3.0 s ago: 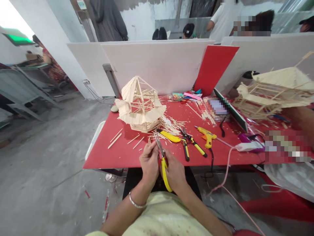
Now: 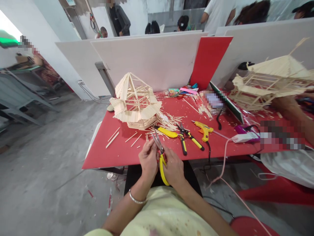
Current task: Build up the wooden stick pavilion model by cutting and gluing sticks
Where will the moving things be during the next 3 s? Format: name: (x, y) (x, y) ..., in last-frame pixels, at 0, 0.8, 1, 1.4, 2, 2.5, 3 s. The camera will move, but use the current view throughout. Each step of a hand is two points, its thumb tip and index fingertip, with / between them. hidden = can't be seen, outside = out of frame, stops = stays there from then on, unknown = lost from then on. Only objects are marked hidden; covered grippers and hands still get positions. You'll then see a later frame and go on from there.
yellow-handled scissors: (162, 156) (163, 157) (163, 156) (164, 155) (166, 157) (170, 159) (171, 160)
thin wooden stick: (155, 142) (159, 144) (160, 144) (159, 145) (162, 148) (165, 150) (166, 147)
left hand: (156, 144)/(156, 140) (159, 147)/(158, 142) (160, 148)/(159, 141) (160, 147)/(158, 140) (162, 148)/(160, 140) (166, 149)/(163, 141) (168, 149)/(167, 153)

